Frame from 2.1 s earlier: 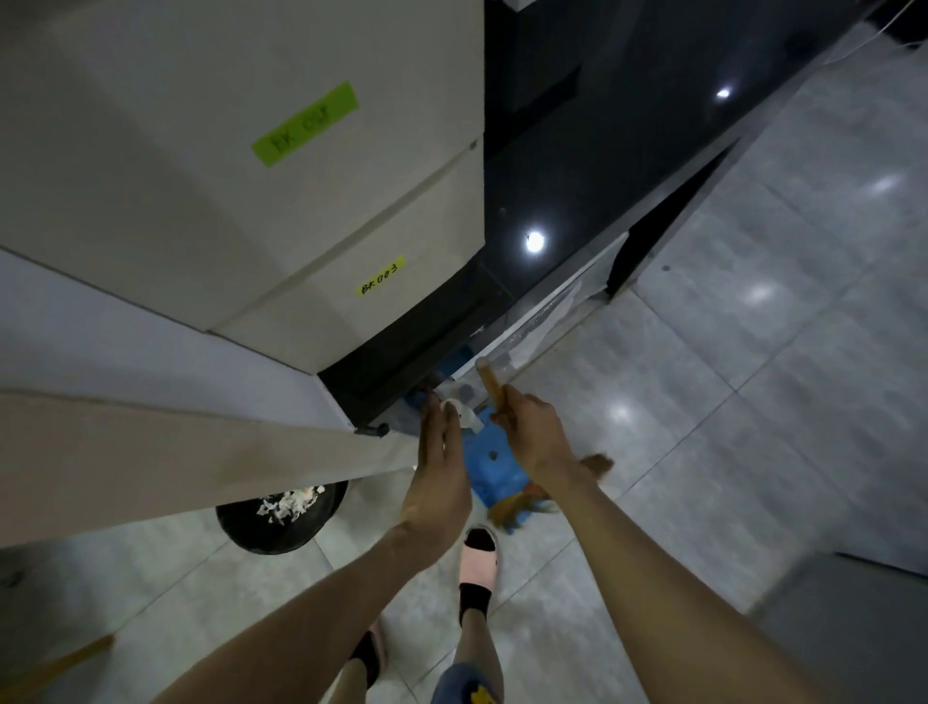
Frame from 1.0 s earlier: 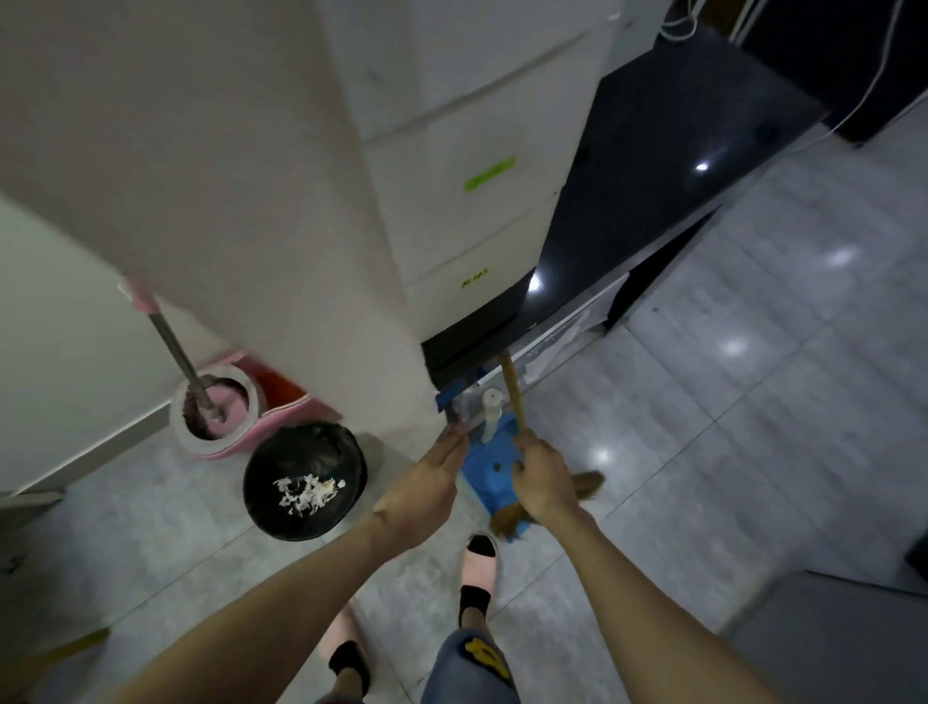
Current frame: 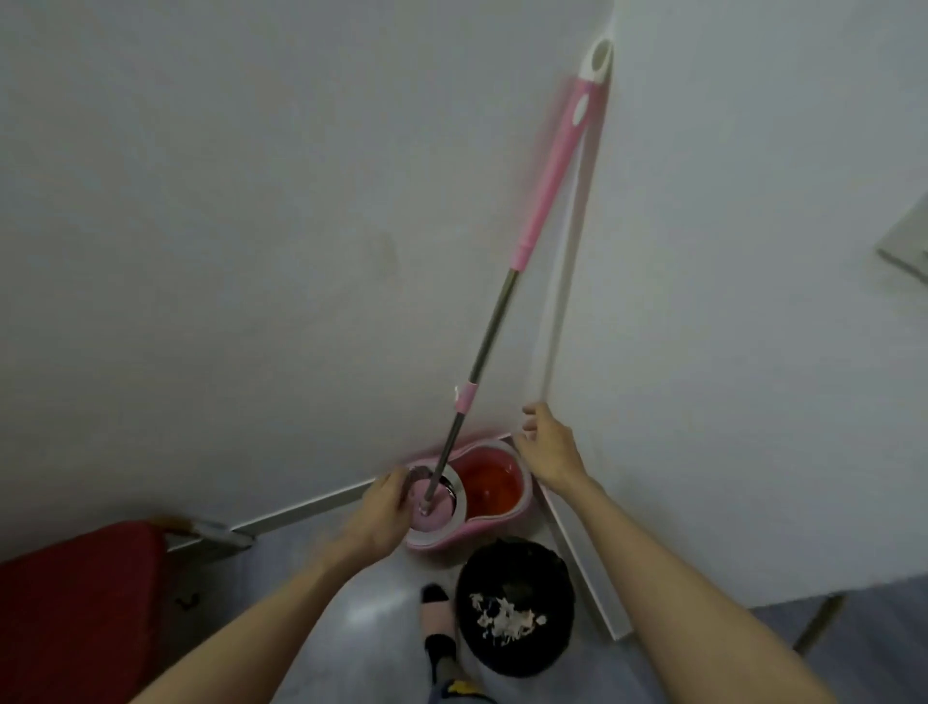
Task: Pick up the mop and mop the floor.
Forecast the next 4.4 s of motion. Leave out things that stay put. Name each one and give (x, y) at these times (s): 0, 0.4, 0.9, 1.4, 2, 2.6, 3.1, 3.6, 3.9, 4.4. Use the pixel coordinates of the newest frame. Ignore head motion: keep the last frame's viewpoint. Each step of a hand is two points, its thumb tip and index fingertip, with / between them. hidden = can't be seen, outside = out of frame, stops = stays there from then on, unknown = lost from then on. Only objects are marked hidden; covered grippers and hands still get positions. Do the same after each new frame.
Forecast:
pink spin mop: (493, 327) (493, 327) (493, 337) (488, 359) outside outside outside hidden outside outside
left hand: (408, 498)/(412, 469) (389, 388)/(388, 368) (393, 365)/(403, 355) (408, 398)/(433, 375) outside outside outside unknown
right hand: (513, 433)/(523, 411) (491, 315)/(520, 310) (456, 338)/(467, 341) (446, 290)/(476, 312) outside unknown

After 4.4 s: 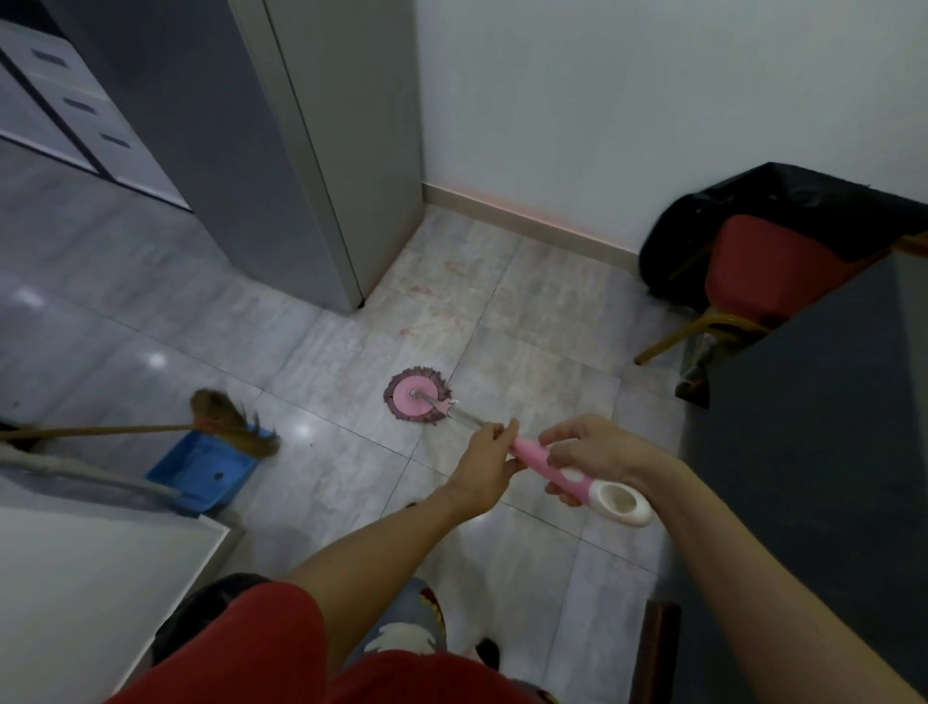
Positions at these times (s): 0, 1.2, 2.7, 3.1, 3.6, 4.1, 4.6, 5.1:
pink spin mop: (519, 447) (436, 274) (466, 218) (479, 206) (501, 235) (522, 315) (514, 257) (552, 233)
left hand: (521, 454)/(516, 422) (439, 310)/(447, 293) (480, 224)/(481, 243) (493, 210)/(494, 224) (507, 269)/(510, 249) (548, 351)/(544, 324) (533, 270)/(527, 276) (569, 239)/(563, 254)
right hand: (549, 460)/(538, 449) (442, 307)/(455, 299) (480, 234)/(487, 237) (489, 224)/(498, 225) (516, 255)/(526, 258) (554, 336)/(564, 345) (531, 272)/(534, 281) (566, 247)/(573, 252)

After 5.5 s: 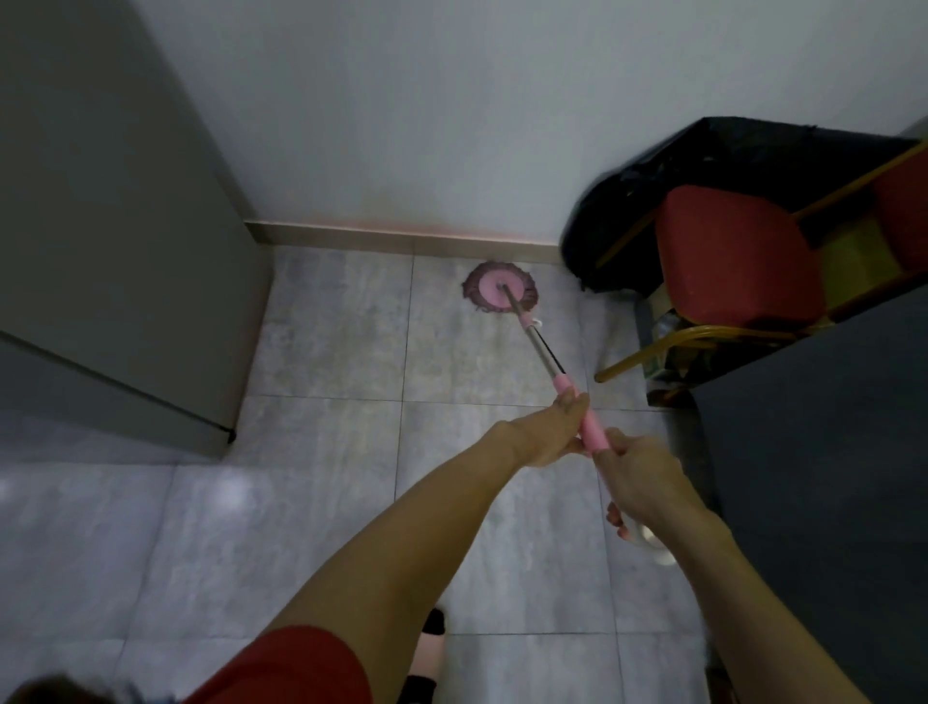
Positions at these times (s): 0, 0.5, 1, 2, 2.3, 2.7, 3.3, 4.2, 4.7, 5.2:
pink spin mop: (561, 382) (542, 535) outside (524, 506) outside outside outside outside outside hidden
left hand: (592, 397)/(580, 402) (565, 586)/(566, 528) outside (556, 578)/(548, 507) outside outside outside outside outside outside
right hand: (597, 443)/(594, 451) (591, 656)/(596, 609) outside (570, 607)/(578, 580) outside outside outside outside unknown

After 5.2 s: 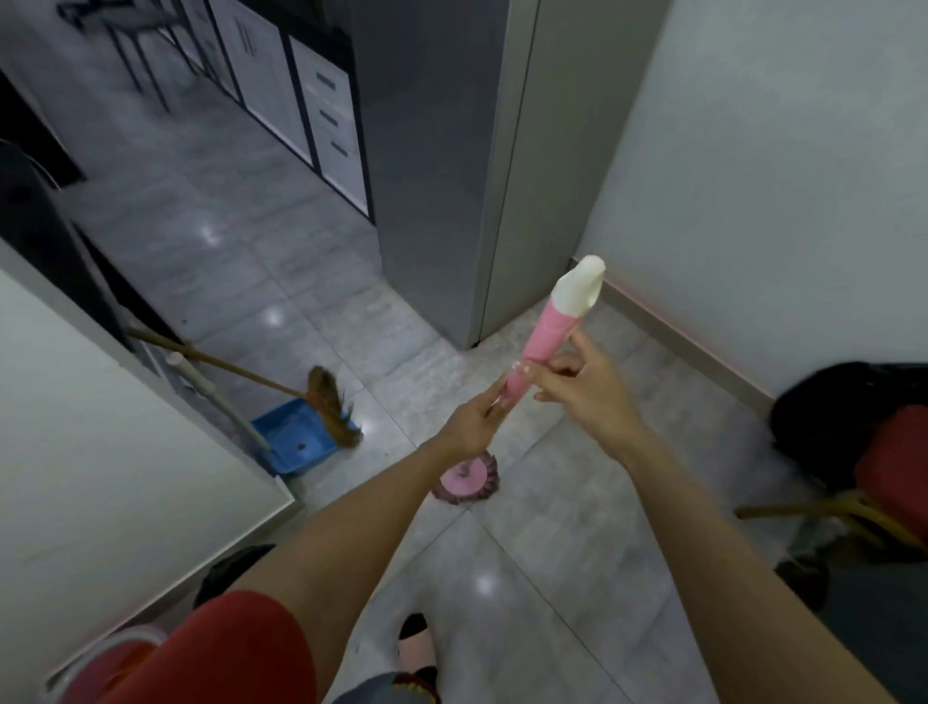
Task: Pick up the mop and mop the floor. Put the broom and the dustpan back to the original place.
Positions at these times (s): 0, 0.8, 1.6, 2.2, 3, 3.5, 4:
pink spin mop: (519, 380) (454, 292) outside outside outside outside outside
left hand: (509, 397)/(509, 372) (466, 370)/(436, 358) outside outside outside outside (193, 522)/(197, 505)
right hand: (521, 368)/(536, 327) (438, 252)/(442, 241) outside outside outside outside (259, 480)/(274, 453)

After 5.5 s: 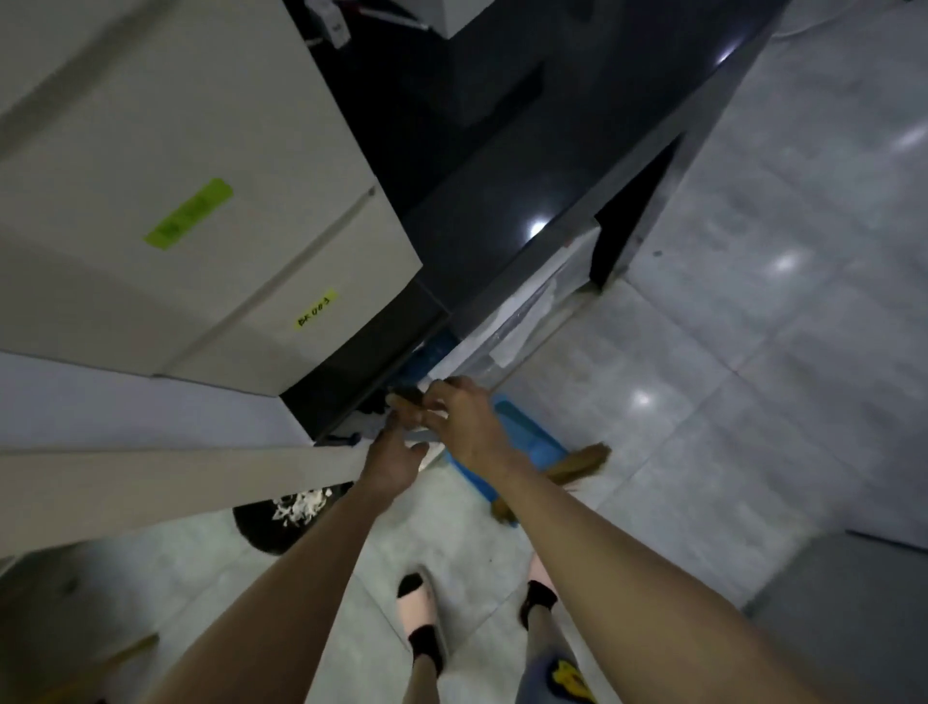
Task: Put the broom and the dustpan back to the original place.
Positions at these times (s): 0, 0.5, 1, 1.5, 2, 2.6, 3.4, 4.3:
wooden-handled straw broom: (539, 479) (538, 478) (488, 597) outside outside outside outside outside
blue long-handled dustpan: (515, 440) (487, 474) (461, 526) outside (102, 665) (68, 545) (75, 527) (68, 522)
left hand: (425, 439)/(406, 407) (420, 412)/(429, 406) (340, 577)/(337, 550) outside outside outside outside outside
right hand: (423, 411)/(425, 402) (426, 411)/(433, 409) (356, 548)/(351, 512) outside outside outside outside outside

